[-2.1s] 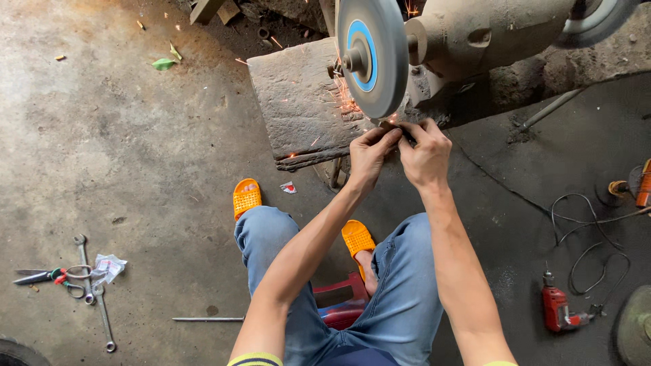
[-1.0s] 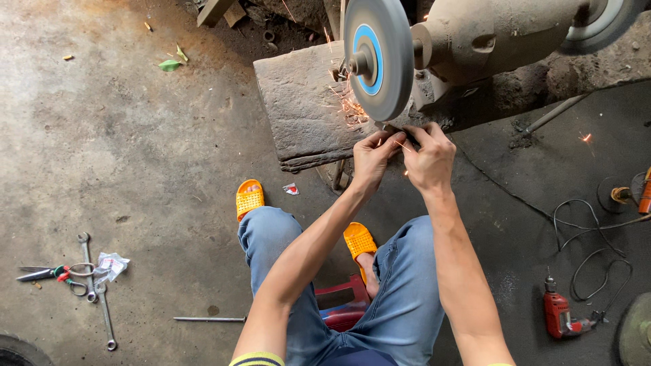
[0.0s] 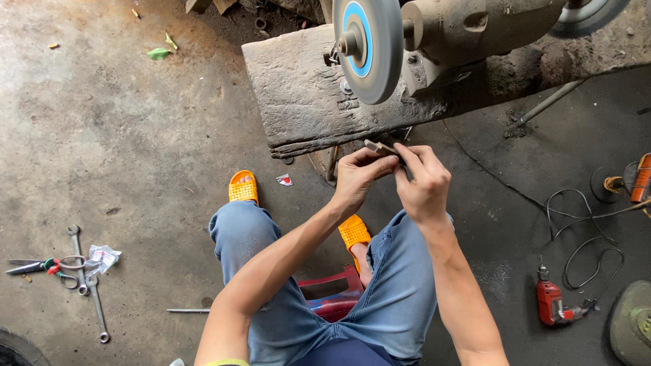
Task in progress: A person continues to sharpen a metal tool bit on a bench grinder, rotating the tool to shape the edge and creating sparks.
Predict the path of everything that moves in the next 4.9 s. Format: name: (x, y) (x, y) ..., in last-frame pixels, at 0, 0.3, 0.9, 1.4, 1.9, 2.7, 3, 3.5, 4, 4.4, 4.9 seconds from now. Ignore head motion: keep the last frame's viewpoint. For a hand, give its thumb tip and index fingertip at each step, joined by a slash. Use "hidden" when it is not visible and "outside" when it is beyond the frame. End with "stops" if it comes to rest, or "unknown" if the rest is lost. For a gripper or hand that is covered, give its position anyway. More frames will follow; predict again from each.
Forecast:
dark metal tool bit: (392, 154) (391, 142) (396, 118) (391, 115) stops
left hand: (400, 162)/(393, 158) (392, 144)/(387, 143) (394, 125)/(388, 122) stops
right hand: (396, 161)/(397, 150) (393, 150)/(392, 137) (397, 125)/(390, 116) (397, 121)/(392, 114) (396, 124)/(393, 116) stops

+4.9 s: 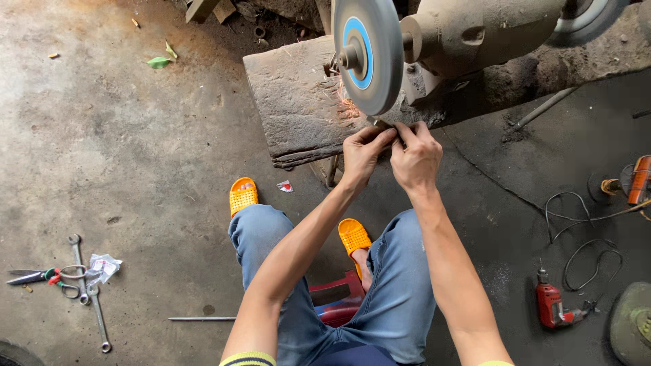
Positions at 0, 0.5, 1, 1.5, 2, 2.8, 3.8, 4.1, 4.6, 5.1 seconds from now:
dark metal tool bit: (392, 130) (393, 128) (394, 131) (399, 220) (391, 145) (390, 130) stops
left hand: (396, 134)/(391, 132) (398, 133)/(392, 133) (397, 135)/(391, 135) (407, 233)/(400, 216) (392, 147)/(386, 148) (394, 134)/(387, 136) stops
right hand: (394, 137)/(394, 131) (393, 136)/(393, 130) (395, 136)/(394, 130) (402, 217)/(405, 211) (391, 155)/(388, 143) (391, 137)/(392, 131) stops

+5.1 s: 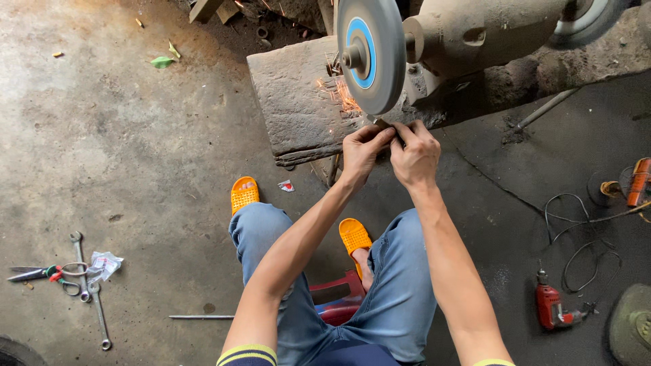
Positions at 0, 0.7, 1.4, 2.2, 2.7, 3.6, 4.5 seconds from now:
dark metal tool bit: (393, 129) (392, 129) (391, 129) (381, 175) (350, 154) (351, 132) (353, 131)
left hand: (396, 133)/(390, 134) (396, 133)/(390, 135) (395, 132)/(389, 135) (384, 183)/(382, 180) (354, 148)/(357, 143) (355, 129)/(356, 130) (359, 130)/(359, 132)
right hand: (391, 134)/(393, 131) (391, 134)/(393, 131) (391, 135)/(393, 130) (374, 188)/(380, 177) (345, 161)/(339, 168) (342, 147)/(334, 156) (346, 143)/(337, 150)

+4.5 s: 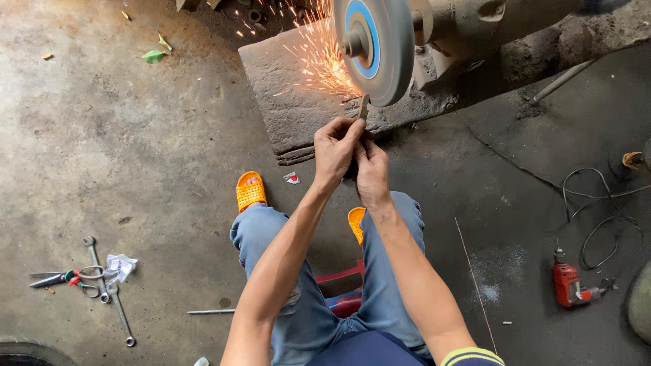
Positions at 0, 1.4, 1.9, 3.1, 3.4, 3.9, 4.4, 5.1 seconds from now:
dark metal tool bit: (359, 127) (359, 128) (360, 128) (359, 128) (359, 128) (360, 128) (360, 126) (417, 210)
left hand: (365, 125)/(365, 127) (365, 126)/(365, 128) (365, 126)/(364, 128) (365, 126)/(364, 128) (364, 127)/(363, 129) (365, 128)/(364, 129) (366, 127)/(366, 129) (429, 215)/(434, 207)
right hand: (352, 141)/(343, 150) (354, 140)/(344, 146) (355, 139)/(344, 146) (354, 142)/(342, 148) (355, 140)/(343, 150) (354, 140)/(343, 151) (354, 140)/(342, 149) (405, 232)/(403, 234)

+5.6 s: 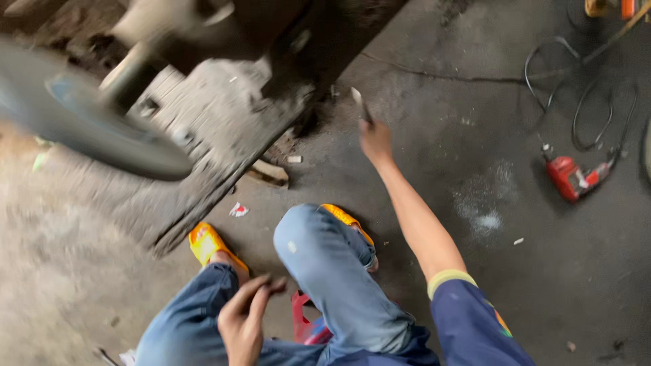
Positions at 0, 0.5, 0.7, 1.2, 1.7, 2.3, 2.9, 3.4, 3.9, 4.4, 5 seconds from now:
dark metal tool bit: (366, 113) (384, 144) (391, 157) (410, 188) (305, 326) (288, 352) (206, 201) (196, 198) (191, 197) (191, 190) (182, 198)
left hand: (267, 289)/(276, 287) (220, 281)/(221, 284) (224, 237)/(221, 242) (277, 303)/(285, 295) (297, 362)/(309, 332) outside (207, 209)/(214, 198) (193, 204)/(201, 192) (201, 191)/(207, 184) (196, 190)/(206, 189) (194, 192)/(205, 198)
right hand: (363, 122)/(366, 137) (326, 99)/(325, 99) (329, 89)/(322, 95) (408, 198)/(400, 204) (335, 356)/(322, 343) (315, 361)/(310, 344) (219, 216)/(216, 221) (208, 213)/(201, 218) (189, 218)/(187, 234) (195, 217)/(186, 221) (174, 232)/(168, 245)

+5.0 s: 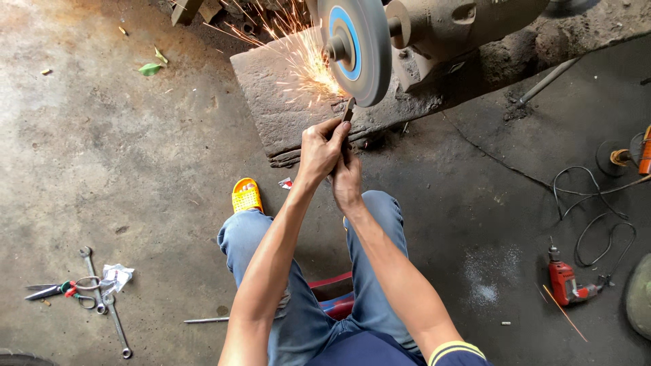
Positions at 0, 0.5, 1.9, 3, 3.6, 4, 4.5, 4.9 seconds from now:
dark metal tool bit: (345, 126) (345, 125) (346, 126) (346, 127) (347, 127) (347, 128) (347, 126) (362, 177)
left hand: (347, 128)/(350, 137) (349, 128)/(351, 137) (348, 131)/(350, 140) (350, 131)/(350, 141) (349, 131)/(349, 142) (348, 131)/(349, 142) (351, 134)/(354, 135) (363, 179)/(373, 171)
right hand: (334, 144)/(319, 152) (337, 145)/(324, 150) (337, 146)/(324, 151) (338, 147)/(326, 156) (337, 146)/(326, 154) (338, 148)/(326, 154) (341, 151)/(331, 151) (353, 193)/(354, 196)

